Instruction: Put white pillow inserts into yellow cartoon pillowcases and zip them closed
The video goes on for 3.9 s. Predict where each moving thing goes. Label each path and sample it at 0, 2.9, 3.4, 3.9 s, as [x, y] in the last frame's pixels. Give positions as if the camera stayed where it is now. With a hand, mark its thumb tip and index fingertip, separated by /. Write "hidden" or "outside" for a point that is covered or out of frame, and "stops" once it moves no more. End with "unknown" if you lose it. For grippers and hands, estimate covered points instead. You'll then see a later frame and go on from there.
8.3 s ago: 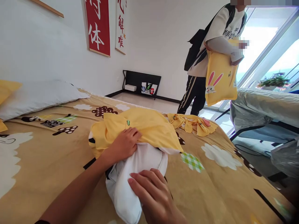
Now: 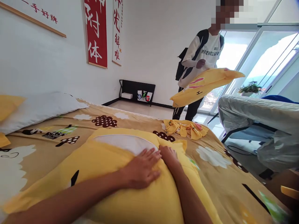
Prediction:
yellow cartoon pillowcase: [126, 184] [141, 177] [126, 167] [139, 170]
white pillow insert: [124, 144] [124, 146] [117, 154] [138, 153]
left hand: [155, 174]/[158, 162] [175, 164]/[173, 159] [165, 173]/[167, 160] [159, 166]/[172, 164]
right hand: [164, 150]/[161, 150] [187, 150]/[181, 145] [190, 143]/[193, 151] [174, 147]/[174, 149]

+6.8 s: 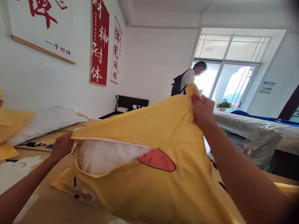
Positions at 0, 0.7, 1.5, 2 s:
yellow cartoon pillowcase: [145, 159] [130, 176] [135, 174] [131, 186]
white pillow insert: [110, 157] [130, 148] [134, 146] [128, 164]
left hand: [72, 135]/[75, 137] [99, 172]/[103, 162] [116, 154]/[109, 157] [111, 179]/[99, 183]
right hand: [190, 97]/[188, 102] [173, 180]/[170, 172] [157, 171]/[151, 157] [165, 182]/[161, 177]

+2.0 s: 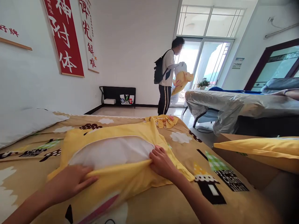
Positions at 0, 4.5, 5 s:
yellow cartoon pillowcase: [119, 171] [120, 165] [117, 168]
right hand: [152, 160]/[148, 156] [182, 193]/[185, 202] [177, 185]/[178, 189]

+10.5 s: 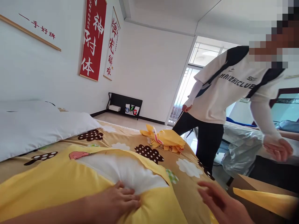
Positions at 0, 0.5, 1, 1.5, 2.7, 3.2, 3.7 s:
yellow cartoon pillowcase: [93, 190] [92, 186] [104, 203] [108, 207] [132, 185] [137, 189] [130, 192]
white pillow insert: [119, 171] [120, 169] [112, 171] [115, 175] hidden hidden [112, 177]
left hand: outside/[147, 209] [143, 215]/[143, 209] [159, 190]/[151, 191] [170, 190]/[180, 177] unknown
right hand: [192, 193]/[190, 188] [158, 170]/[152, 159] [176, 167]/[166, 160] [189, 177]/[175, 164] [188, 178]/[172, 164] [184, 176]/[170, 164] [190, 179]/[176, 169]

